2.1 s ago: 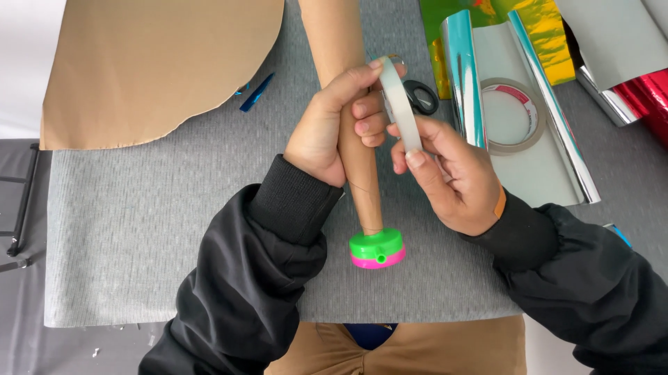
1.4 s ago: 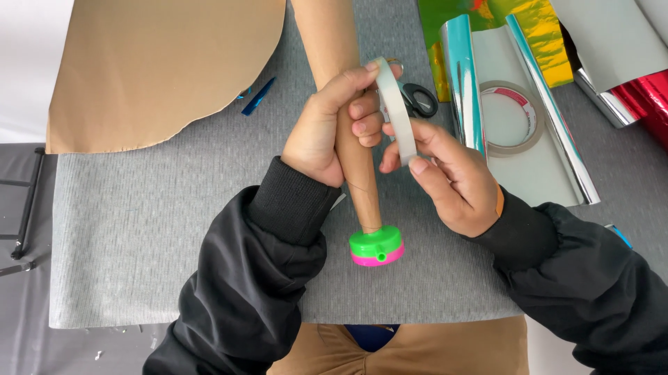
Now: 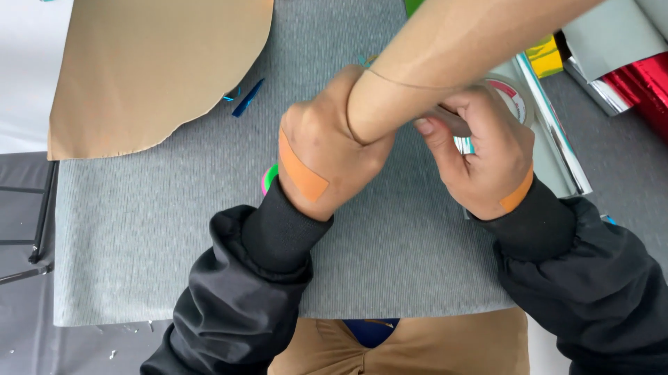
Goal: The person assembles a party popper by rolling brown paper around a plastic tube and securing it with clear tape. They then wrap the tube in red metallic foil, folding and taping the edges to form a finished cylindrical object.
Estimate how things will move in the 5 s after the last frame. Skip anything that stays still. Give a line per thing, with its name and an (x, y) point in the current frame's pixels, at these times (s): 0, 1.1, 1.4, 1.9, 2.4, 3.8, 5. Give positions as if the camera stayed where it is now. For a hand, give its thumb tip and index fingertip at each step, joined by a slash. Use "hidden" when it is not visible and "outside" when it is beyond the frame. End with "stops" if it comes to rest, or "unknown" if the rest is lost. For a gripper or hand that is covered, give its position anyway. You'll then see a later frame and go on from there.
brown paper cone with green and pink mouthpiece: (381, 102) (341, 94) (298, 104) (280, 107) (277, 102) (278, 96) (274, 95)
clear tape roll: (451, 117) (426, 90) (430, 96) (366, 134) (357, 126) (365, 103) (399, 146)
black-handled scissors: (379, 102) (379, 102) (379, 102) (379, 102) (387, 101) (432, 125) (401, 198)
teal and silver foil sheet: (527, 125) (527, 125) (527, 125) (527, 125) (527, 125) (527, 125) (582, 39)
left hand: (384, 121)/(374, 82) (371, 120)/(339, 118) (336, 99)/(334, 105) (308, 88)/(302, 97) (305, 84)/(300, 94) (291, 51)/(297, 61) (286, 50)/(292, 58)
right hand: (428, 119)/(435, 103) (442, 115)/(485, 97) (486, 96)/(509, 70) (421, 108)/(391, 110) (390, 128)/(398, 93) (435, 153)/(435, 127) (630, 51)/(628, 36)

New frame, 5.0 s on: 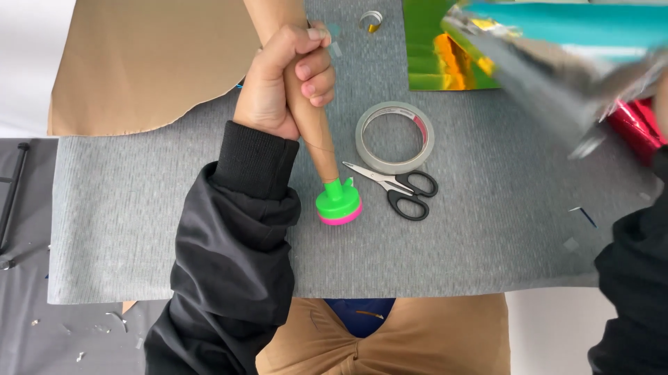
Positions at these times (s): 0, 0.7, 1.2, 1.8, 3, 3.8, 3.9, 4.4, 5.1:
brown paper cone with green and pink mouthpiece: (297, 78) (306, 77) (306, 71) (325, 81) (376, 93) (393, 93) (396, 93) (404, 90) (388, 79)
clear tape roll: hidden (571, 157) (556, 166) stops
teal and silver foil sheet: (558, 57) (450, 64) (450, 51) (556, 84) (567, 85) stops
left hand: (314, 36)/(317, 45) (323, 35)/(325, 42) (327, 39)/(328, 47) (352, 50)/(348, 59) (347, 25)/(433, 57) (373, 32)/(417, 99) (376, 33)/(421, 106) (388, 42)/(441, 97) (361, 39)/(439, 67)
right hand: (598, 71)/(597, 58) (543, 173)/(557, 168) (486, 106)/(490, 66) (543, 111)/(564, 86) (420, 88)/(419, 80) (413, 95)/(411, 88) (413, 98)/(416, 87) (416, 107)/(463, 65) (418, 102)/(446, 73)

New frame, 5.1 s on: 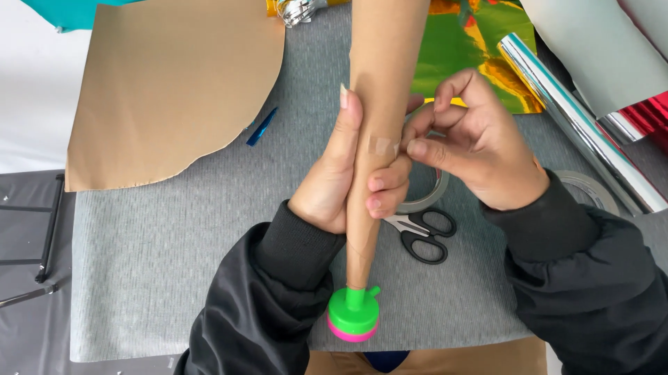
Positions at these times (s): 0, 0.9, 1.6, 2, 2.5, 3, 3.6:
brown paper cone with green and pink mouthpiece: (379, 130) (401, 146) (392, 134) (381, 126) (352, 124) (326, 116) (358, 39)
left hand: (345, 96)/(434, 111) (352, 107)/(429, 158) (342, 93)/(414, 157) (313, 94)/(413, 113) (335, 84)/(400, 80) (295, 81)/(338, 93) (368, 110)/(369, 90)
right hand: (414, 150)/(443, 118) (404, 150)/(419, 143) (405, 197)/(367, 140) (414, 213)/(373, 137) (417, 185)/(378, 126) (380, 281)/(392, 217) (454, 90)/(447, 61)

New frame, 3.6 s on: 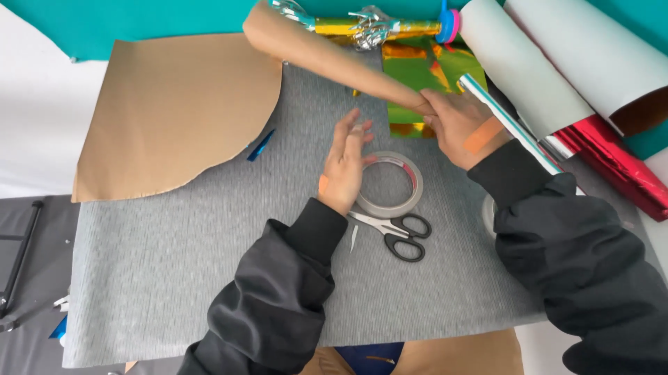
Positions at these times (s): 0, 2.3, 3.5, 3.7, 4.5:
brown paper cone with green and pink mouthpiece: (350, 71) (344, 92) stops
clear tape roll: (387, 184) (387, 184) (592, 156) (614, 192) (625, 200)
red metallic foil sheet with white backing: (616, 161) (658, 113) (279, 223) (319, 226) (653, 312)
small silver foil roll: (556, 146) outside (310, 291) (335, 284) (559, 223)
left hand: (358, 127)/(357, 113) (331, 122)/(341, 96) (344, 280)/(312, 259) (370, 281)/(335, 262) (553, 195)/(505, 180)
right hand: (427, 115)/(420, 92) outside (578, 192)/(577, 178) (596, 211)/(616, 189) outside/(653, 283)

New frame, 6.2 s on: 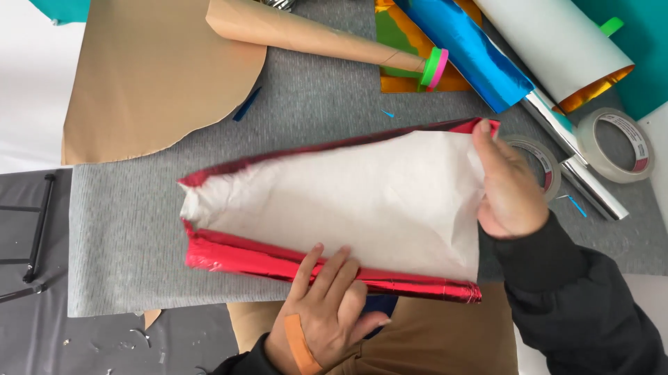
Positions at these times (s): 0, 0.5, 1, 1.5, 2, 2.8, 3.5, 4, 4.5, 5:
brown paper cone with green and pink mouthpiece: (327, 42) (327, 42) (327, 42) (327, 42) (327, 42) (326, 39) (294, 183) (306, 231) stops
red metallic foil sheet with white backing: (339, 214) (272, 229) (298, 222) (299, 180) (302, 190) (296, 184) (301, 166) (298, 173) (302, 172) (283, 203)
left hand: (392, 316)/(358, 287) (324, 275)/(327, 288) (364, 247)/(362, 261) (375, 285)/(382, 277) (386, 292)/(388, 257) (436, 298)/(414, 202) (427, 254)/(389, 233) (408, 276)/(404, 271) (419, 259)/(413, 262) (270, 268)/(231, 278)
right hand: (482, 124)/(459, 145) (406, 172)/(388, 177) (438, 217)/(429, 164) (430, 143)/(429, 144) (425, 136)/(422, 135) (406, 67)/(405, 85) (449, 222)/(445, 241) (456, 260)/(424, 236) (434, 270)/(431, 257) (442, 255)/(436, 253)

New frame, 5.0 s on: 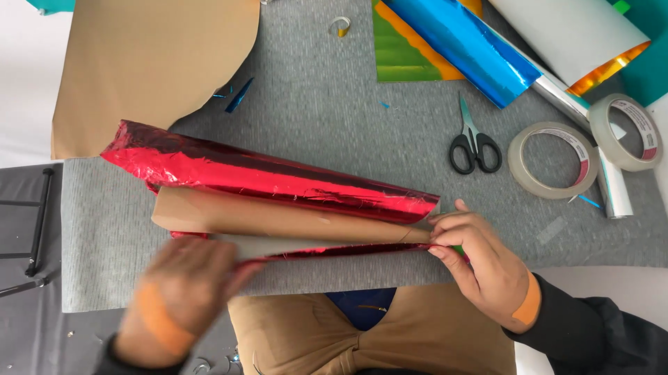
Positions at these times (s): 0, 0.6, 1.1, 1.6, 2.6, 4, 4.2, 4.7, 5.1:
brown paper cone with green and pink mouthpiece: (303, 223) (300, 212) (303, 224) (297, 229) (297, 221) (292, 203) (296, 205) (295, 181) (292, 187)
red metallic foil sheet with white backing: (277, 196) (264, 199) (278, 200) (271, 203) (277, 195) (260, 177) (268, 177) (261, 161) (256, 168)
left hand: (264, 262)/(224, 272) (311, 265)/(304, 232) (372, 245)/(371, 213) (409, 247)/(412, 225) (423, 237)/(416, 228) (440, 240)/(432, 229) (434, 241)/(431, 225) (438, 238)/(425, 221) (435, 230)/(418, 230)
right hand: (440, 248)/(434, 245) (439, 240)/(435, 238) (441, 222)/(443, 207) (439, 230)/(435, 222) (437, 248)/(440, 228) (446, 245)/(450, 246) (433, 256)/(442, 242) (438, 248)/(448, 244) (427, 250)/(458, 260)

